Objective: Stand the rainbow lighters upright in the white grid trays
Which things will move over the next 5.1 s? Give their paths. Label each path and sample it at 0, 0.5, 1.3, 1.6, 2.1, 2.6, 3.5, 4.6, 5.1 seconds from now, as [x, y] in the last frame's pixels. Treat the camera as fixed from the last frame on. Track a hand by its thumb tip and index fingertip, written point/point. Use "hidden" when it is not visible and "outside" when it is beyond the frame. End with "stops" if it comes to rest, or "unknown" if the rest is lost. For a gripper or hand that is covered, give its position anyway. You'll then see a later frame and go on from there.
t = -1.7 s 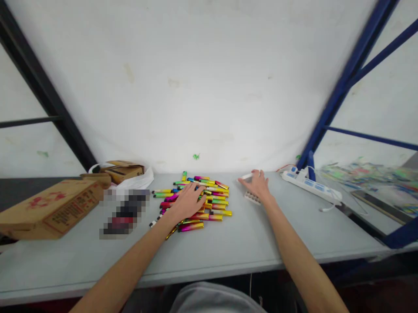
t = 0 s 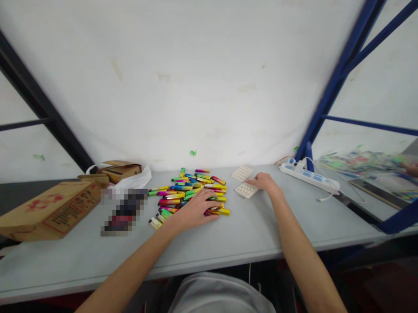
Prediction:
white grid tray: [246, 190] [238, 189] [238, 174] [235, 171] [226, 180] [225, 181] [227, 189] stops
pink and gold lighter: hidden hidden [188, 181] [190, 180] [194, 183] [190, 182] [197, 191] [190, 190] [208, 182]
left hand: [219, 217]/[223, 208] [210, 186]/[210, 188] [200, 180]/[197, 184] [201, 179]/[198, 188] [205, 183]/[198, 194] [200, 181]/[197, 188] [201, 181]/[201, 193] [193, 183]/[195, 192] [213, 178]/[209, 180]
right hand: [247, 181]/[255, 183] [242, 178]/[247, 177] [246, 166]/[250, 165] [239, 167]/[244, 164] [230, 176]/[230, 173] [231, 175]/[230, 175] [233, 183]/[229, 180] [234, 200]/[232, 180] [234, 199]/[231, 179]

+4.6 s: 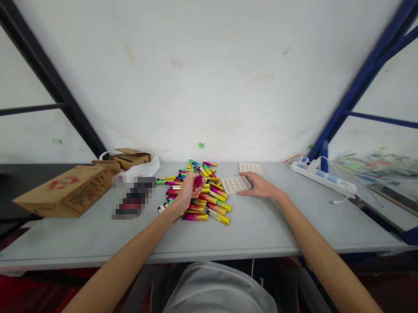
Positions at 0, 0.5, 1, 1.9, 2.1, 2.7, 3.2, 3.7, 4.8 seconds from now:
pink and gold lighter: [198, 182] [217, 175] [225, 174] stops
pink and gold lighter: [210, 164] [210, 164] [211, 164] [211, 164] [211, 162] [208, 162] [207, 170] [208, 174] [225, 177]
left hand: [201, 174]/[202, 184] [221, 171]/[217, 173] [225, 171]/[224, 169] [209, 162]/[210, 163] [211, 164]/[209, 165] [210, 155]/[206, 159] [216, 165]/[210, 177] [216, 170]/[211, 182] [227, 176]/[231, 174]

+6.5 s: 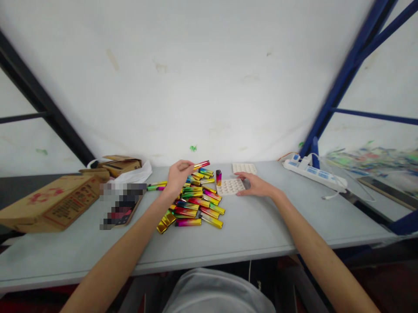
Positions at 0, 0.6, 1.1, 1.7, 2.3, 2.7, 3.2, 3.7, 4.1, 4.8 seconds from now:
red and gold lighter: [201, 164] [200, 166] [196, 172] [197, 176] [214, 178] [219, 182] stops
gold lighter: hidden hidden hidden hidden hidden hidden hidden [207, 187] [202, 168] [196, 178]
left hand: [196, 167]/[193, 165] [204, 174]/[202, 168] [200, 172]/[202, 172] [199, 170]/[200, 179] [219, 179]/[219, 176] [220, 182]/[224, 176] [206, 183]/[209, 176] [211, 189]/[209, 192] [205, 170]/[205, 169] [204, 165]/[198, 178]

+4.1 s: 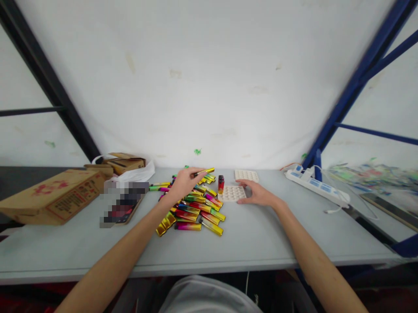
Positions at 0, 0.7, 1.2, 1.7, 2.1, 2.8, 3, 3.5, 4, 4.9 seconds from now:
gold lighter: [206, 171] [200, 181] [200, 179] [207, 179] [215, 184] [220, 187] stops
left hand: [209, 174]/[209, 172] [208, 169]/[201, 181] [209, 175]/[202, 187] [215, 175]/[210, 183] [221, 186]/[220, 186] [226, 191]/[223, 182] [220, 187]/[218, 183] [206, 196]/[211, 195] [213, 183]/[212, 182] [213, 183]/[208, 190]

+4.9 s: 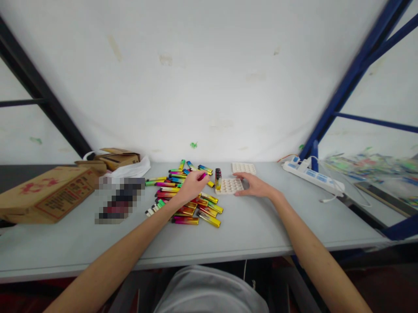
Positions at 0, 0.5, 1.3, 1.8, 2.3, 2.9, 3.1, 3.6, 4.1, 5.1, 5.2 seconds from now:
white grid tray: [230, 186] [230, 186] [229, 186] [230, 186] [230, 186] [229, 187] [228, 188] [226, 188] [221, 188] stops
pink and gold lighter: [202, 176] [206, 176] [215, 183] [219, 185] [216, 183] stops
gold lighter: hidden hidden hidden hidden hidden [151, 217] [131, 210] [174, 174] [196, 172] [198, 168] [205, 166]
left hand: [209, 176]/[204, 183] [216, 176]/[210, 180] [220, 184]/[221, 181] [219, 182]/[222, 179] [214, 181]/[219, 169] [158, 227]/[155, 201] [142, 219]/[135, 198] [181, 167]/[171, 151] [202, 162]/[201, 175] [205, 156]/[202, 161] [211, 154]/[211, 158]
right hand: [236, 195]/[232, 176] [236, 195]/[232, 176] [236, 195]/[232, 175] [236, 195]/[232, 175] [236, 195]/[232, 175] [233, 198]/[230, 176] [234, 198]/[230, 176] [231, 199]/[228, 177] [226, 200]/[224, 179] stops

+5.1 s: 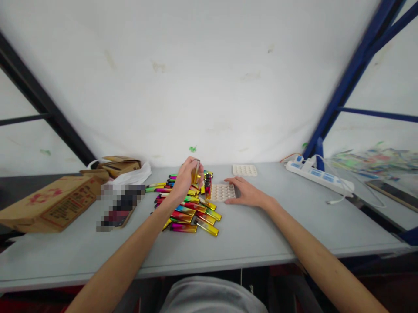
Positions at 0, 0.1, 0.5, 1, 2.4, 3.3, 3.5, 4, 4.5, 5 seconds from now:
gold lighter: [196, 173] [203, 170] [214, 180] [215, 179] [215, 180] [215, 180] [215, 180] hidden hidden hidden
green and gold lighter: [182, 169] [182, 169] [182, 169] [182, 169] [180, 159] [193, 177] [195, 176] [213, 173] [214, 182] [215, 184]
left hand: [201, 161]/[199, 165] [208, 159]/[208, 162] [218, 174]/[217, 174] [218, 177]/[217, 177] [185, 164]/[183, 161] [195, 170]/[194, 181] [196, 165]/[200, 174] [213, 169]/[212, 167] [214, 179]/[216, 177] [216, 180]/[217, 179]

